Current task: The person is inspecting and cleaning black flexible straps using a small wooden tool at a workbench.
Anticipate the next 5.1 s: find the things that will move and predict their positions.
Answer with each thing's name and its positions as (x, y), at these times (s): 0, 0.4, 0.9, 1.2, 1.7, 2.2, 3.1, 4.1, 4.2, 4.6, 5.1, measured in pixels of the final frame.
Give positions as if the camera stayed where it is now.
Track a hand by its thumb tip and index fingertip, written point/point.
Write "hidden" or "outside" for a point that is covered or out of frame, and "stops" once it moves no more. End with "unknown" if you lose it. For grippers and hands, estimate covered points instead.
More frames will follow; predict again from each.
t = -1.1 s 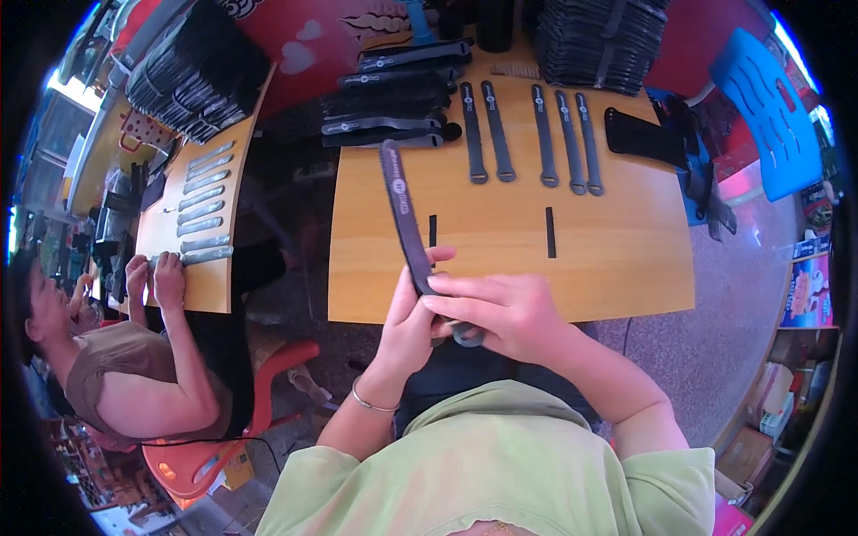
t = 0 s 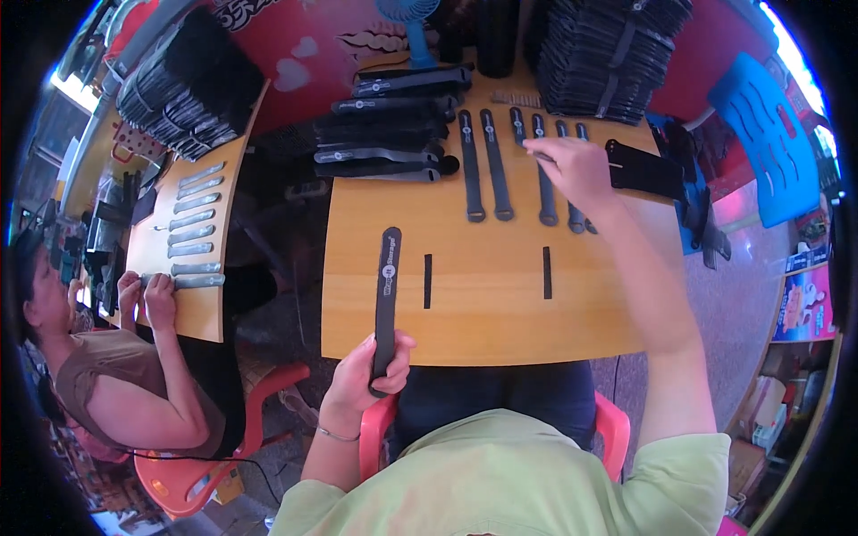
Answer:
bunch of black straps: (386, 308) (384, 304) (383, 303) (385, 299) (403, 283) (362, 307) (368, 356) (364, 344) (371, 354) (385, 252) (389, 244)
black strap with white logo: (523, 141) (521, 159) stops
small wooden pick: hidden hidden (519, 197) hidden hidden hidden hidden hidden hidden (452, 320) hidden
left hand: (375, 331)/(415, 338) (376, 329)/(414, 327) (379, 326)/(416, 316) (386, 324)/(419, 307) (419, 303)/(437, 268) (451, 332)/(433, 286) (467, 336)/(446, 311) (452, 319)/(436, 328) (452, 317)/(436, 322) (445, 303)/(430, 292) (465, 309)/(458, 310)
right hand: (542, 152)/(535, 141) (530, 195)/(529, 180) (522, 209)/(527, 186) (533, 194)/(532, 182) (479, 356)/(478, 331) (485, 350)/(478, 315) (478, 340)/(477, 308) (475, 327)/(464, 302) (470, 322)/(460, 301) (475, 314)/(467, 301) (477, 310)/(468, 302)

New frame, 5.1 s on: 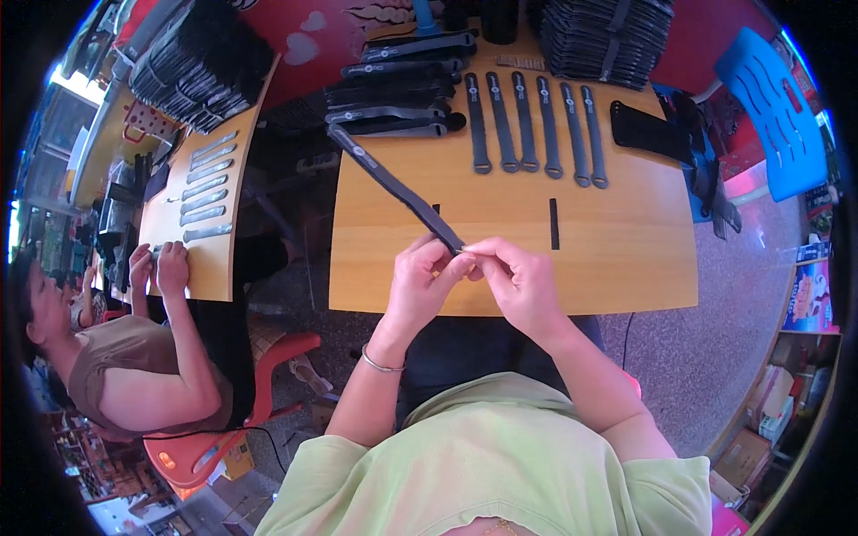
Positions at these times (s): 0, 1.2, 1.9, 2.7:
bunch of black straps: (397, 189) (428, 246) (278, 286) (280, 279)
black strap with white logo: hidden (464, 277) (370, 221) (363, 220)
small wooden pick: hidden hidden (481, 206) (442, 242)
left hand: (472, 254)/(465, 257) (439, 299)/(450, 285) (285, 308)/(317, 294) (273, 295)/(291, 253)
right hand: (484, 253)/(474, 245) (461, 277)/(451, 269) (400, 218)/(383, 205) (377, 274)/(367, 254)

